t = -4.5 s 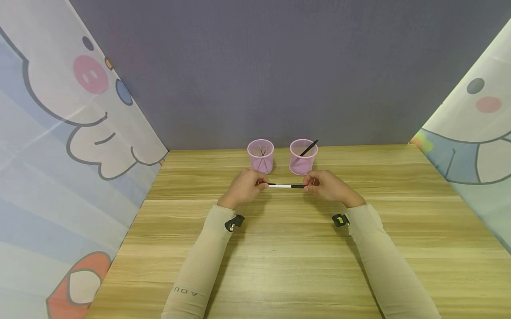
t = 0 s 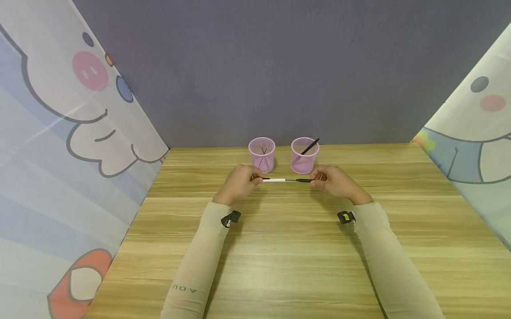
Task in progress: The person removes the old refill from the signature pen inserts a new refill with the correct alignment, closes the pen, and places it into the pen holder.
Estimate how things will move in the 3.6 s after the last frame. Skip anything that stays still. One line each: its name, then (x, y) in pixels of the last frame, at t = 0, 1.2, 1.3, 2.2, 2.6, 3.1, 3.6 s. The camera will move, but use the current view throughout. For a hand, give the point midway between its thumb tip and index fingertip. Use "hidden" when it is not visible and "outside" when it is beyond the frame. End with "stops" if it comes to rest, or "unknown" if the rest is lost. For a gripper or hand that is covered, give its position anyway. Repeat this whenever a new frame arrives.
white pen barrel with black clip: (276, 180) (274, 179) (274, 180) (272, 179) (271, 180) (273, 189) (273, 196)
left hand: (262, 181) (260, 179) (260, 180) (258, 179) (258, 181) (260, 189) (260, 196)

